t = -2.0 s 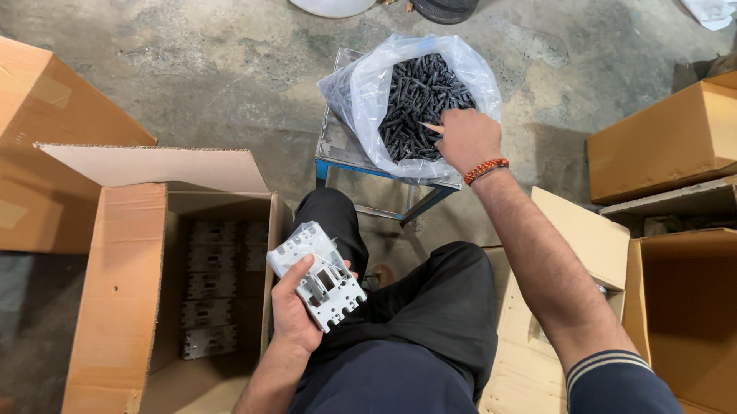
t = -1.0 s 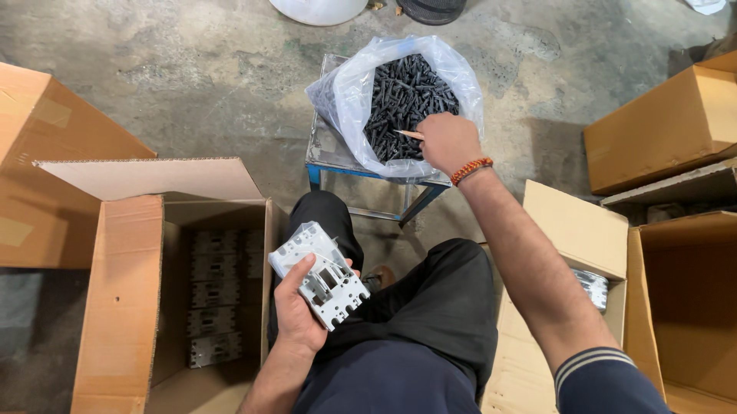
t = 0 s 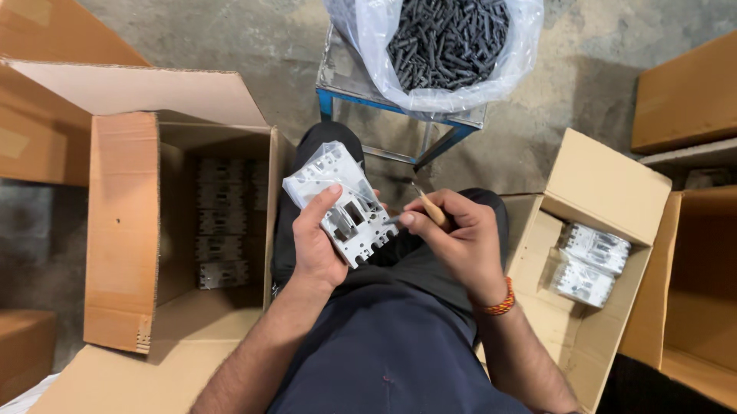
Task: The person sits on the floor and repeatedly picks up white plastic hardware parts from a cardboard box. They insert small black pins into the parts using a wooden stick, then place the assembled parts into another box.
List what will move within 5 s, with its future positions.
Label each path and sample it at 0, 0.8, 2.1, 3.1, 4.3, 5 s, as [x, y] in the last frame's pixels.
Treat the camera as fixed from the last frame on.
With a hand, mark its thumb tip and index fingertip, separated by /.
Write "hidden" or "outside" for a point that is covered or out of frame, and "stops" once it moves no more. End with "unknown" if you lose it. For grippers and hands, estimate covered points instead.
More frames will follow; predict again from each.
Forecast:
wooden-handled pointed tool: [432, 208] [409, 222] [408, 240] [419, 256] [462, 235] [538, 256]
white plastic housing in clear bag: [342, 207] [343, 209] [344, 214] [369, 224] [422, 201] [473, 235]
small black pin: [391, 220] [380, 237] hidden hidden hidden hidden
left hand: [333, 190]/[359, 183] [351, 205]/[359, 185] [366, 226]/[355, 189] [383, 240]/[372, 185] [416, 190]/[415, 179] [456, 219]/[463, 221]
right hand: [406, 219]/[410, 213] [394, 230]/[403, 217] [416, 252]/[414, 238] [426, 247]/[422, 264] [429, 236]/[449, 218] [510, 263]/[522, 241]

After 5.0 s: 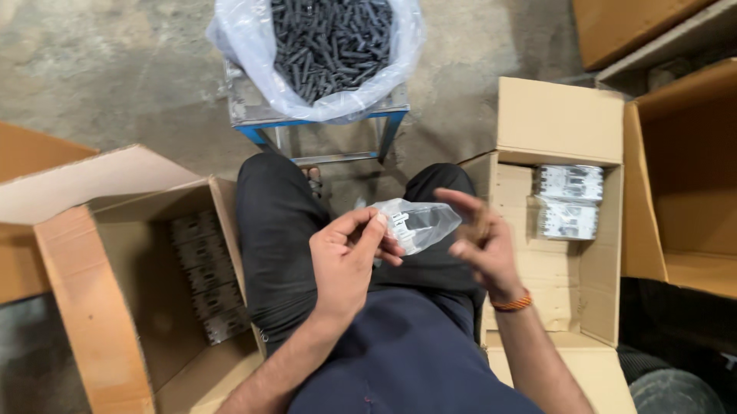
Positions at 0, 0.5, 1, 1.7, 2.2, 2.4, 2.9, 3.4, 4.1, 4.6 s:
wooden-handled pointed tool: [476, 228] [415, 203] [396, 238] hidden hidden hidden hidden hidden [438, 213] [331, 236]
white plastic housing in clear bag: [405, 228] [395, 244] [358, 263] [532, 250] [569, 244] [562, 257] stops
white plastic housing: hidden hidden hidden hidden hidden hidden hidden hidden [187, 259] [266, 260]
small clear plastic bag: hidden hidden hidden hidden hidden hidden hidden hidden [190, 259] [265, 253]
left hand: [380, 218]/[390, 217] [408, 261]/[401, 229] [364, 245]/[362, 237] [378, 230]/[382, 226] [274, 229]/[279, 230] [198, 246]/[201, 247] [218, 272]/[220, 272] [236, 234]/[237, 232] [181, 267]/[171, 261] [230, 292]/[232, 248]
right hand: [450, 244]/[459, 216] [402, 214]/[395, 213] [373, 252]/[366, 232] [564, 250]/[549, 251] [604, 246]/[588, 244] [586, 220]/[575, 225] [436, 194]/[438, 208] [398, 197]/[404, 207] [411, 199]/[415, 202] [303, 256]/[303, 245]

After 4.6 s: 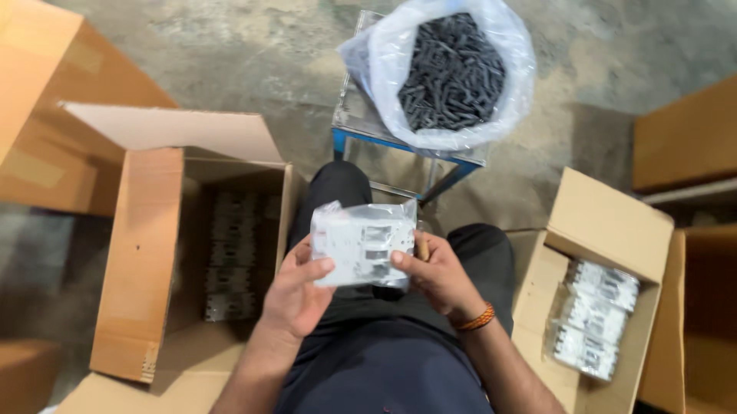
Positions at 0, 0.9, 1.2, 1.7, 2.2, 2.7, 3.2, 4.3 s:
wooden-handled pointed tool: [421, 245] [465, 201] [432, 245] [452, 232] [462, 246] [455, 236] [479, 238] [459, 235]
white plastic housing: [363, 246] [365, 231] [353, 212] [373, 229] [369, 221] [384, 228] [411, 230] [399, 273]
small clear plastic bag: [365, 239] [368, 234] [363, 215] [380, 230] [379, 223] [390, 228] [404, 225] [348, 314]
left hand: [336, 262]/[343, 224] [369, 227]/[370, 199] [324, 191]/[341, 176] [345, 206]/[359, 190] [340, 202]/[356, 188] [355, 214]/[369, 200] [331, 200]/[342, 190] [377, 276]/[393, 264]
right hand: [394, 254]/[387, 244] [432, 215]/[430, 206] [415, 252]/[409, 252] [427, 230]/[426, 228] [438, 249]/[428, 242] [433, 242]/[430, 249] [458, 236]/[452, 247] [436, 255]/[419, 236]

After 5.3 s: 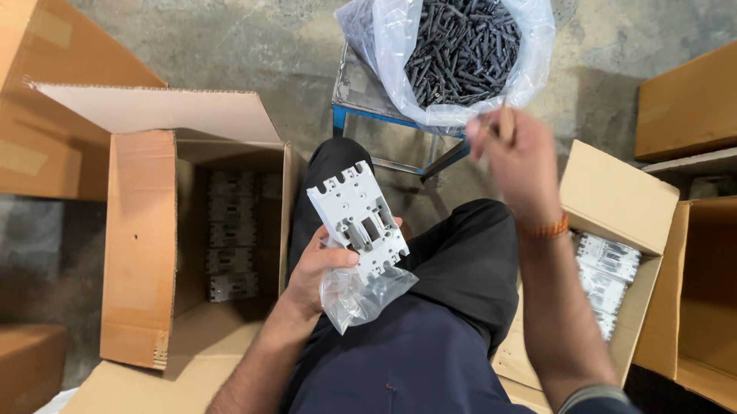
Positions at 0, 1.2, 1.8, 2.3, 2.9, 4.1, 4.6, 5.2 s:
wooden-handled pointed tool: [507, 124] [422, 261] [437, 246] [423, 256] [436, 270] [486, 253] [428, 258] [399, 256]
white plastic housing: [358, 223] [375, 228] [368, 226] [363, 232] [398, 266] [456, 254] [443, 239] [391, 233]
small clear plastic bag: [360, 294] [374, 296] [372, 289] [373, 289] [379, 267] [367, 219] [389, 231] [367, 228]
left hand: [350, 258]/[382, 214] [367, 268]/[386, 225] [363, 271]/[380, 222] [363, 271]/[374, 205] [392, 283]/[412, 221] [319, 209]/[325, 177] [339, 203]/[349, 194] [376, 237]/[347, 207]
right hand: [473, 124]/[478, 131] [423, 264]/[415, 246] [422, 258]/[431, 240] [428, 265]/[423, 251] [433, 260]/[431, 281] [469, 270]/[459, 224] [427, 267]/[409, 230] [404, 260]/[395, 240]

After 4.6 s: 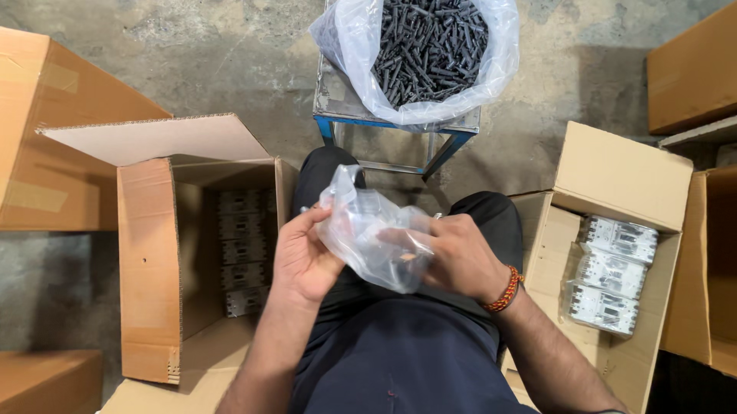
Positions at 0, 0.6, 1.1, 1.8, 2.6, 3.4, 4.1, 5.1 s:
wooden-handled pointed tool: [408, 256] [380, 257] [461, 235] [408, 275] [471, 238] [487, 226] hidden hidden
white plastic housing: [420, 236] [373, 234] [410, 236] [374, 236] [404, 216] [450, 279] [466, 273] [582, 324]
small clear plastic bag: [371, 233] [346, 231] [296, 210] [290, 185] [405, 210] [451, 276] [467, 271] [582, 324]
left hand: [322, 211]/[333, 201] [352, 239]/[320, 214] [298, 203]/[292, 198] [341, 207]/[331, 214] [423, 233]/[420, 227] [467, 265]/[459, 241] [458, 262]/[457, 250] [250, 233]/[249, 228]
right hand: [409, 266]/[384, 230] [386, 260]/[374, 241] [422, 238]/[427, 208] [391, 266]/[396, 235] [454, 240]/[463, 198] [470, 227]/[464, 230] [509, 270]/[498, 273] [664, 346]/[651, 352]

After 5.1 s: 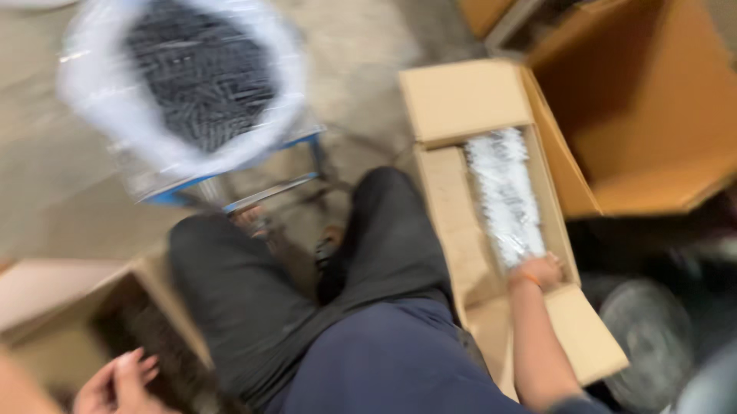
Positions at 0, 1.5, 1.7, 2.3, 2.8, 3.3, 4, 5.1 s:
wooden-handled pointed tool: hidden [373, 232] [387, 224] [339, 296] [391, 261] [360, 288] [388, 288] [365, 297]
white plastic housing: [522, 247] hidden hidden [500, 297] stops
small clear plastic bag: [522, 247] hidden hidden [500, 297] stops
white plastic housing in clear bag: hidden [190, 295] [138, 306] [298, 340] [318, 318] [312, 328] [317, 317] [330, 319]
left hand: [160, 334]/[158, 328] [177, 283]/[180, 279] [147, 310]/[146, 305] [280, 367]/[282, 331] [285, 354]/[283, 326] [291, 352]/[290, 328] [284, 349]/[285, 320] [302, 339]/[318, 304]
right hand: [583, 240]/[576, 249] [336, 219]/[352, 224] [356, 212]/[368, 215] [322, 328]/[313, 300] [368, 273]/[367, 271] [336, 326]/[346, 302] [362, 309]/[358, 309] [341, 332]/[329, 309]

